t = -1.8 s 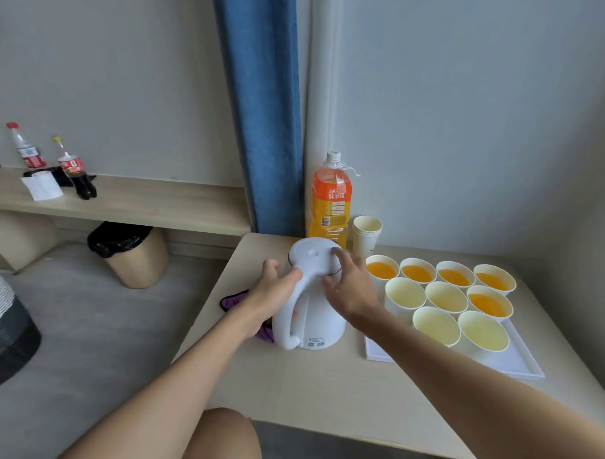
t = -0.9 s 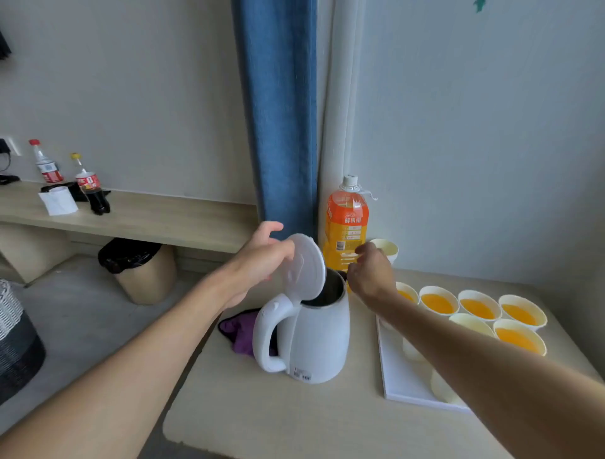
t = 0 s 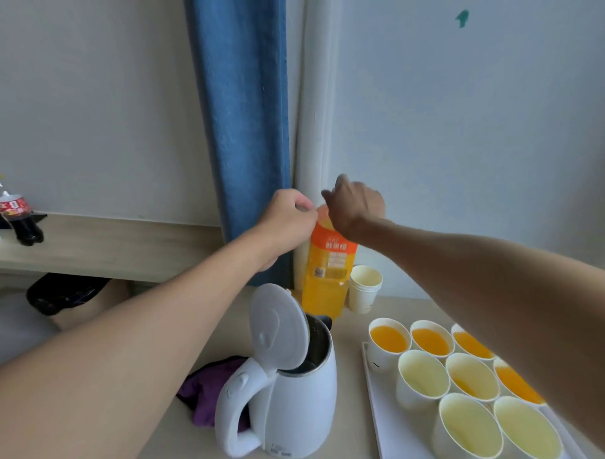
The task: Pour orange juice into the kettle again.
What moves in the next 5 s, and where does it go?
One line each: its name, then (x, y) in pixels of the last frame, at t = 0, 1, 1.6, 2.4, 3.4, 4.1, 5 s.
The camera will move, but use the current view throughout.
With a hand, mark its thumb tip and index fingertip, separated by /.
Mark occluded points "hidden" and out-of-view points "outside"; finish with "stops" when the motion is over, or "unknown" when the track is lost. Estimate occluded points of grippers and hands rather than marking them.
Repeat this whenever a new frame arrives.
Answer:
large orange juice bottle: (330, 257) outside outside outside outside outside outside
white bottle cap: hidden hidden hidden hidden hidden (547, 451) (560, 443)
left hand: (311, 210)/(316, 205) outside/(493, 386) outside/(478, 411) outside/(488, 410) outside/(492, 388) outside/(479, 388) outside/(480, 387)
right hand: (327, 185)/(340, 190) (521, 352)/(602, 394) (440, 389)/(420, 361) (456, 408)/(487, 404) (486, 433)/(449, 385) (509, 437)/(444, 398) (506, 404)/(456, 381)

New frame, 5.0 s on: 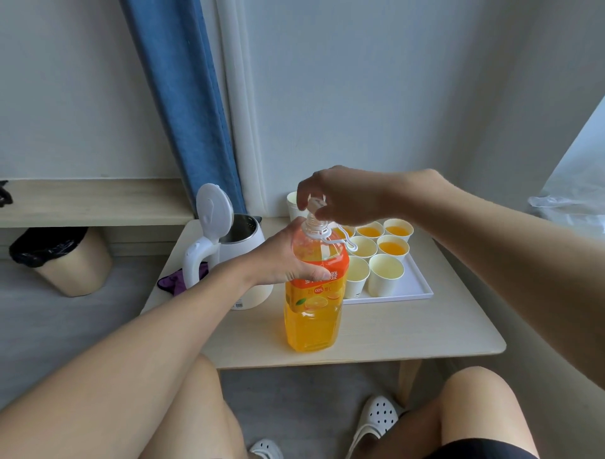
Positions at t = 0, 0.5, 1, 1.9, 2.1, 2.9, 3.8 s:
large orange juice bottle: (316, 288) (317, 288) (317, 287) (302, 269) (297, 261) (326, 270) (328, 266)
white bottle cap: (317, 203) (335, 274) (347, 319) (342, 316) stops
left hand: (338, 272)/(329, 222) (333, 275)/(326, 224) (330, 275)/(324, 226) (315, 265)/(290, 241) (302, 248)/(287, 229) (286, 239)/(312, 242) (280, 240)/(311, 236)
right hand: (318, 208)/(299, 205) (345, 298)/(350, 294) (349, 315)/(346, 309) (296, 251)/(306, 205) (277, 231)/(300, 189) (253, 230)/(273, 201) (251, 239)/(265, 205)

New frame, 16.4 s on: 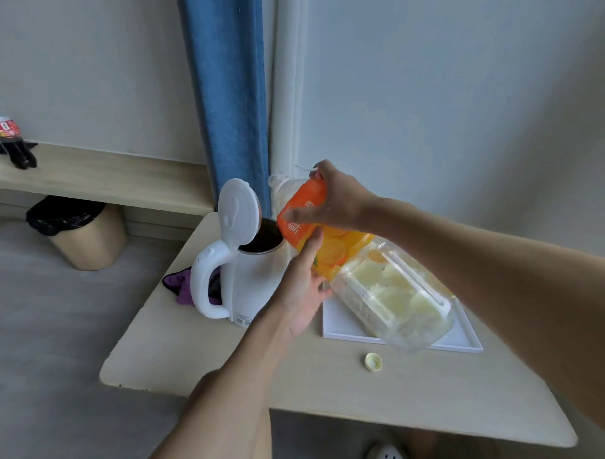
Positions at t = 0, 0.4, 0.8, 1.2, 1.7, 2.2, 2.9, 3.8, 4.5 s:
large orange juice bottle: (357, 261) (326, 287) (327, 316) (330, 320) (339, 330) (337, 327) (335, 328) (336, 325) (344, 327)
white bottle cap: (373, 362) (373, 362) (370, 356) (366, 351) (368, 234) (357, 238) hidden hidden hidden
left hand: (329, 224)/(338, 230) (340, 277)/(312, 239) (342, 329)/(310, 262) (351, 342)/(312, 251) (378, 310)/(366, 238) (377, 308)/(355, 242) (372, 306)/(360, 236) (376, 302)/(361, 246) (383, 306)/(370, 251)
right hand: (284, 214)/(309, 175) (344, 248)/(353, 222) (365, 354)/(381, 345) (362, 354)/(367, 344) (355, 230)/(369, 231) (347, 248)/(354, 232) (340, 247)/(346, 237) (321, 228)/(354, 229) (330, 220)/(376, 236)

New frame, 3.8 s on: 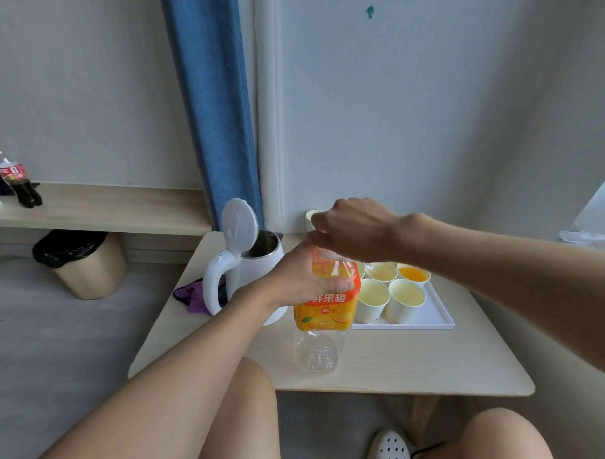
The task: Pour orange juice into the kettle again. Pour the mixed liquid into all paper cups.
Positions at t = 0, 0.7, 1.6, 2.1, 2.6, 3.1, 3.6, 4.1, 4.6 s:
white electric kettle: (251, 272) (251, 272) (251, 272) (251, 272) (251, 272) (251, 272) (252, 276) (256, 281) (264, 281)
large orange juice bottle: (325, 306) (331, 306) (336, 198) (295, 157) (290, 188) (286, 198) stops
white bottle cap: hidden hidden (307, 111) (299, 95) (286, 148) (286, 157) (282, 152) stops
left hand: (354, 283)/(340, 243) (359, 285)/(346, 245) (355, 149)/(337, 136) (310, 127)/(299, 109) (293, 167)/(290, 154) (291, 177)/(287, 164) (235, 191)/(243, 189) (236, 235)/(235, 248) (236, 241)/(247, 266)
right hand: (306, 229)/(331, 228) (312, 223)/(347, 232) (343, 119)/(356, 112) (302, 154)/(316, 127) (284, 186)/(304, 164) (285, 198)/(304, 182) (252, 213)/(270, 204) (273, 237)/(298, 248) (251, 269)/(249, 289)

